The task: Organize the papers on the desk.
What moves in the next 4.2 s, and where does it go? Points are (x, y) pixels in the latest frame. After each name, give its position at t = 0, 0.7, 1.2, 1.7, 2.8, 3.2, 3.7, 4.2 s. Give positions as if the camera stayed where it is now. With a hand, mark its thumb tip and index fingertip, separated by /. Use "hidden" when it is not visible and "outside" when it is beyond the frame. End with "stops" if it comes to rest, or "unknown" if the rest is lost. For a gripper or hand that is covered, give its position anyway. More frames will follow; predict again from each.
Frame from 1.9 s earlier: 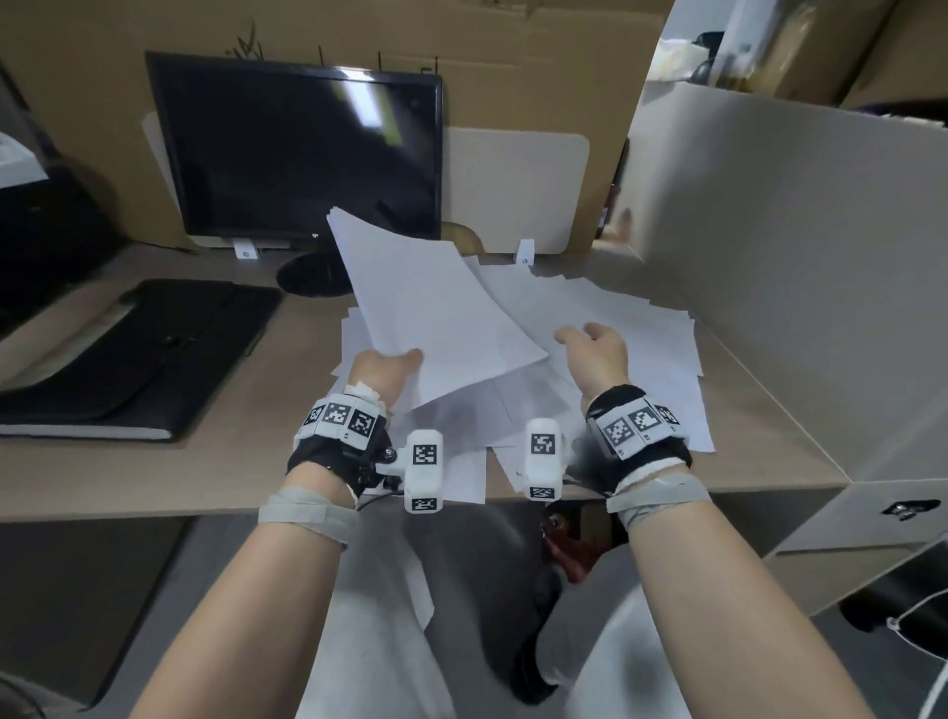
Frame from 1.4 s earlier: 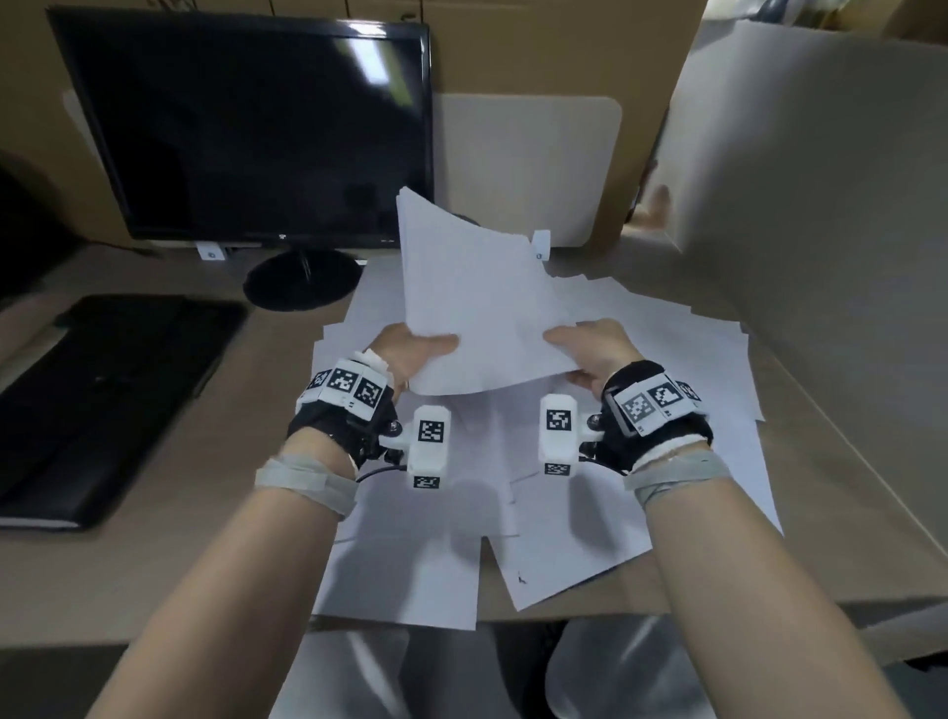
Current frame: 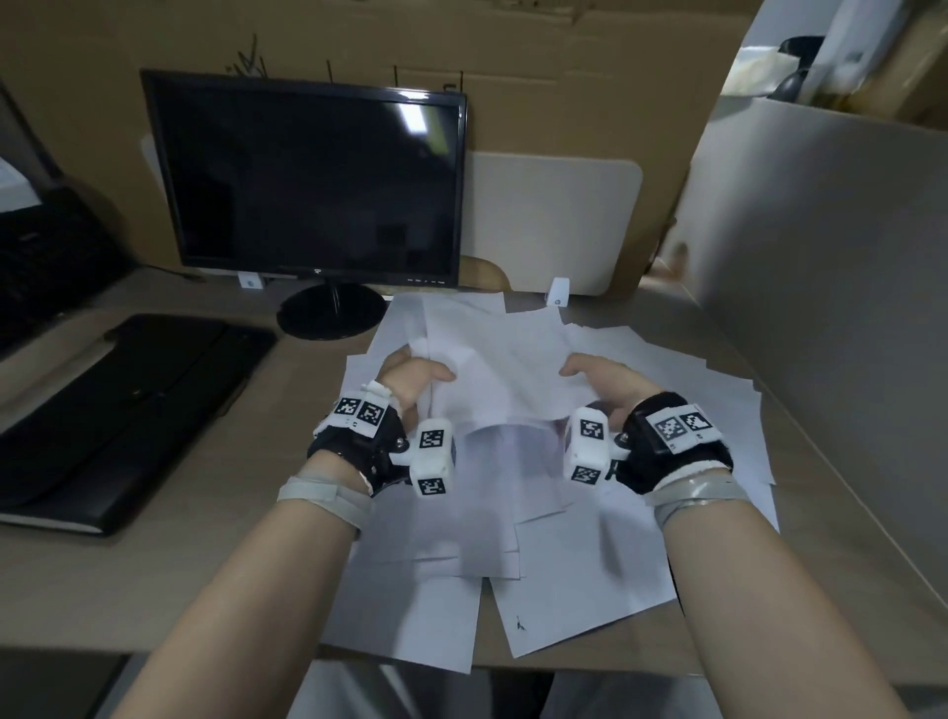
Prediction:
stack of white paper sheets: (501, 368) (491, 397) (555, 370) (539, 360) (528, 368) (526, 367) (477, 381) (416, 450)
left hand: (451, 378)/(444, 363) (451, 423)/(415, 429) (439, 395)/(435, 404) (441, 395)/(438, 402) (478, 371)/(476, 387) (501, 360)/(478, 380) (432, 389)/(403, 375) (347, 460)/(337, 459)
right hand: (558, 378)/(568, 390) (559, 429)/(566, 425) (626, 404)/(630, 396) (594, 391)/(597, 381) (595, 388)/(598, 367) (581, 382)/(601, 387) (544, 395)/(547, 397) (491, 464)/(521, 457)

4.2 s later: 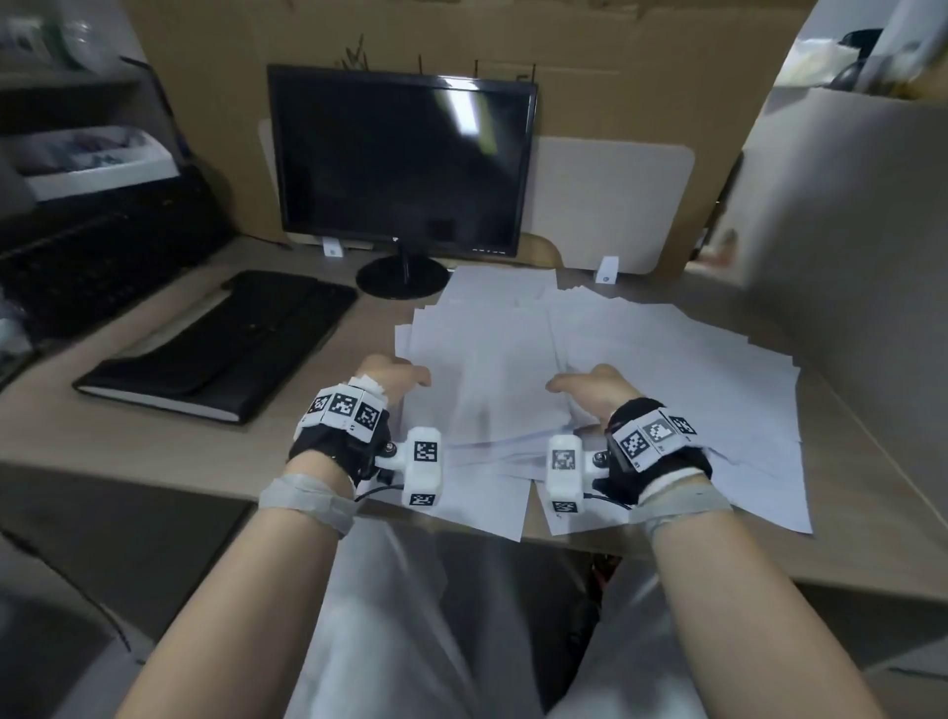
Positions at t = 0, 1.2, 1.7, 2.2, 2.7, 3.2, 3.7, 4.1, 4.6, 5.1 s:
stack of white paper sheets: (483, 378) (438, 361) (465, 227) (483, 241) (477, 250) (480, 264) (488, 209) (456, 283) (458, 284) (461, 296)
left hand: (427, 380)/(417, 382) (382, 382)/(369, 381) (403, 308)/(384, 274) (414, 275)/(394, 243) (412, 264)/(392, 248) (429, 268)/(405, 243) (405, 254)/(408, 212) (394, 295)/(391, 274) (387, 300)/(386, 278) (416, 357)/(403, 355)
right hand: (547, 391)/(571, 392) (483, 390)/(499, 392) (509, 301)/(520, 282) (521, 261)/(556, 236) (535, 200)/(571, 198) (533, 205)/(559, 192) (549, 204)/(557, 194) (502, 254)/(506, 251) (529, 243)/(523, 244) (491, 347)/(498, 355)

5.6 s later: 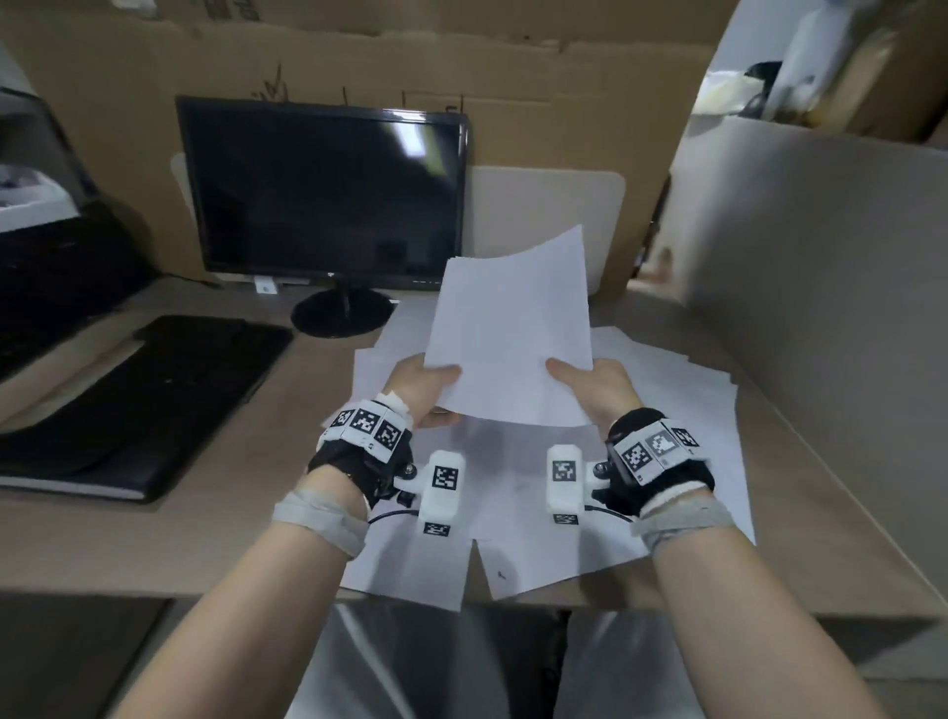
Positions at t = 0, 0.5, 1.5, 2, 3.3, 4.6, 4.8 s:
stack of white paper sheets: (511, 334) (543, 364) (567, 352) (563, 334) (565, 367) (559, 378) (548, 377)
fanned bunch of white paper sheets: hidden (674, 379) (675, 371) (696, 365) (675, 374) (704, 290) (694, 269)
left hand: (459, 373)/(458, 364) (514, 393)/(508, 384) (535, 376)/(535, 373) (532, 363)/(531, 356) (533, 384)/(528, 383) (534, 407)/(522, 415) (535, 408)/(528, 413)
right hand: (547, 363)/(547, 372) (659, 408)/(704, 400) (664, 401)/(686, 409) (667, 415)/(665, 420) (684, 409)/(684, 417) (792, 319)/(775, 316) (788, 276)/(766, 268)

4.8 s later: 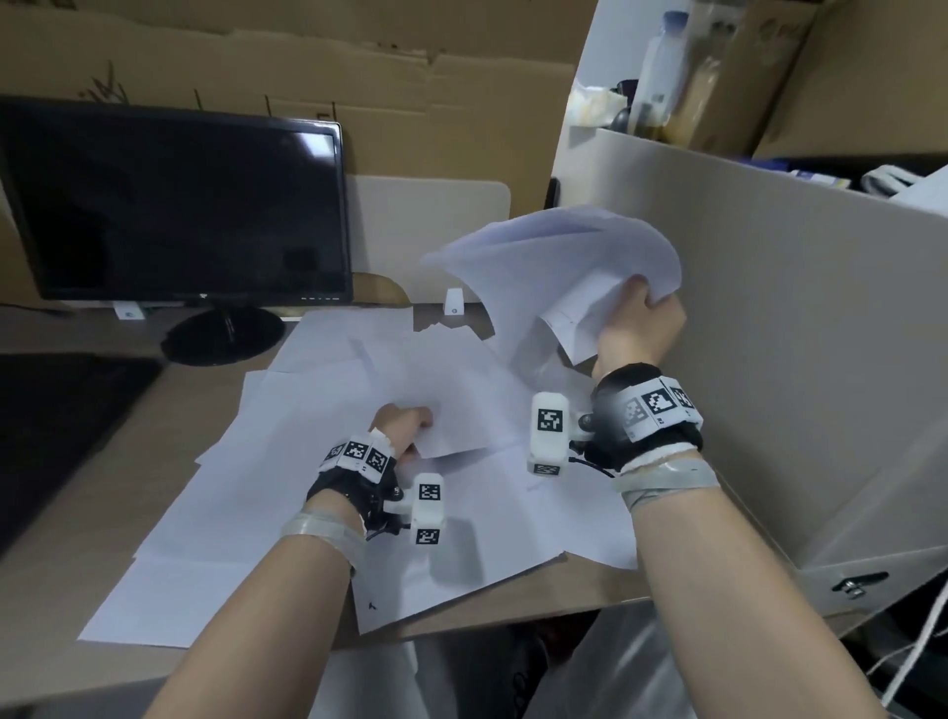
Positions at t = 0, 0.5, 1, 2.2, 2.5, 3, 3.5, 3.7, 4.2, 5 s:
stack of white paper sheets: (441, 391) (447, 397) (445, 389) (452, 396) (453, 401) (452, 399) (458, 394) (462, 393) (455, 394) (470, 419)
fanned bunch of white paper sheets: (563, 279) (550, 274) (498, 376) hidden hidden hidden hidden hidden hidden hidden
left hand: (430, 424)/(424, 430) (400, 372)/(432, 406) (394, 384)/(400, 396) (366, 387)/(369, 398) (387, 405)/(380, 414) (368, 399)/(372, 418) (410, 372)/(389, 392) (413, 386)/(402, 401) (384, 401)/(371, 400) (407, 422)/(395, 435)
right hand: (640, 283)/(622, 276) (566, 343)/(565, 341) (523, 412)/(519, 412) (549, 405)/(546, 379) (524, 402)/(541, 394) (536, 409)/(522, 396) (519, 403)/(533, 413) (535, 398)/(548, 398) (539, 385)/(543, 388) (548, 423)/(547, 430)

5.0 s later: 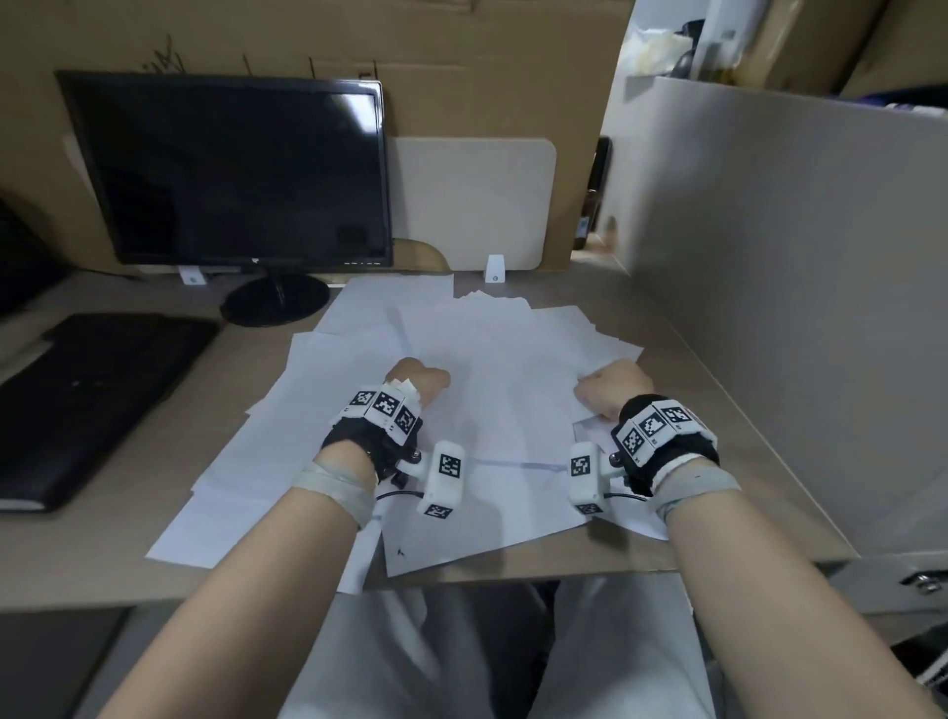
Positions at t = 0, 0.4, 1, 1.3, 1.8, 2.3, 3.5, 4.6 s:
stack of white paper sheets: (504, 383) (502, 377) (500, 356) (482, 323) (469, 234) (455, 263) (451, 288) (371, 355)
left hand: (441, 383)/(428, 395) (459, 366)/(442, 378) (459, 381)/(442, 368) (432, 366)/(425, 334) (418, 321)/(399, 276) (397, 295)/(383, 263) (389, 316)/(384, 295) (328, 379)/(318, 387)
right hand: (585, 389)/(584, 397) (566, 379)/(588, 387) (561, 367)/(577, 375) (519, 350)/(539, 355) (557, 255)/(545, 259) (531, 232)/(540, 222) (475, 300)/(492, 291) (416, 365)/(412, 365)

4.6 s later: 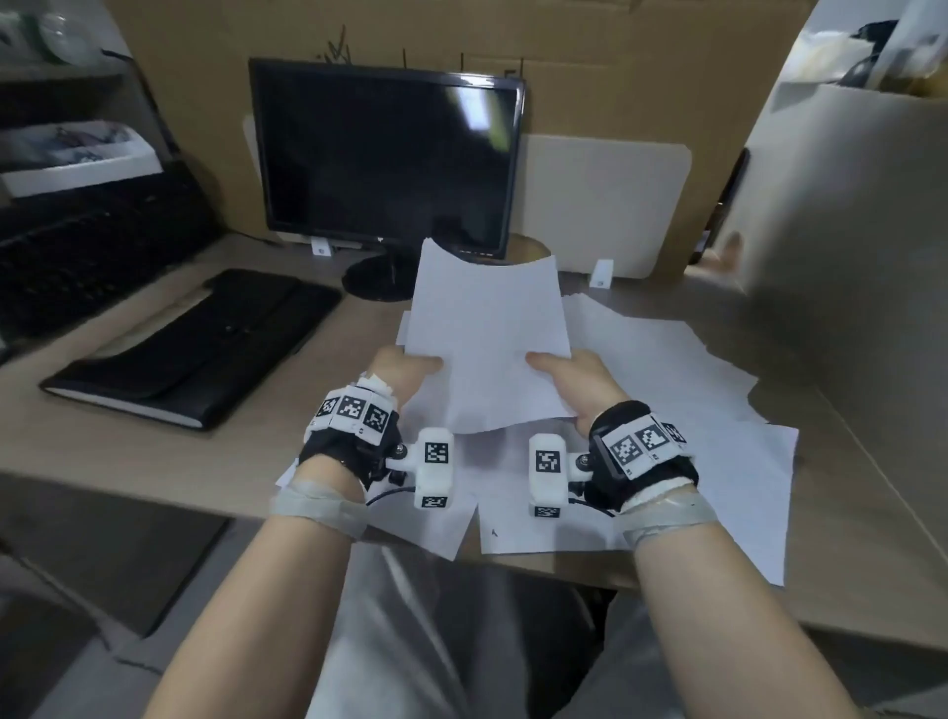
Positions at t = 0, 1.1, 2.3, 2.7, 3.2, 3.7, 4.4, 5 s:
stack of white paper sheets: (486, 341) (420, 398) (402, 438) (415, 427) (418, 409) (445, 396) (376, 422) (344, 426)
few loose white paper sheets: (415, 504) (415, 504) (354, 550) (357, 538) (372, 513) (390, 492) (287, 469) hidden
left hand: (444, 357)/(430, 363) (367, 411)/(372, 411) (253, 500)/(260, 506) (280, 474)/(279, 465) (299, 470)/(305, 460) (338, 442)/(330, 447) (235, 484)/(241, 461) (291, 472)/(269, 462)
right hand: (528, 358)/(524, 356) (473, 427)/(466, 416) (446, 481)/(440, 454) (466, 466)/(466, 441) (470, 450)/(468, 428) (501, 430)/(505, 406) (442, 439)/(443, 412) (481, 455)/(495, 422)

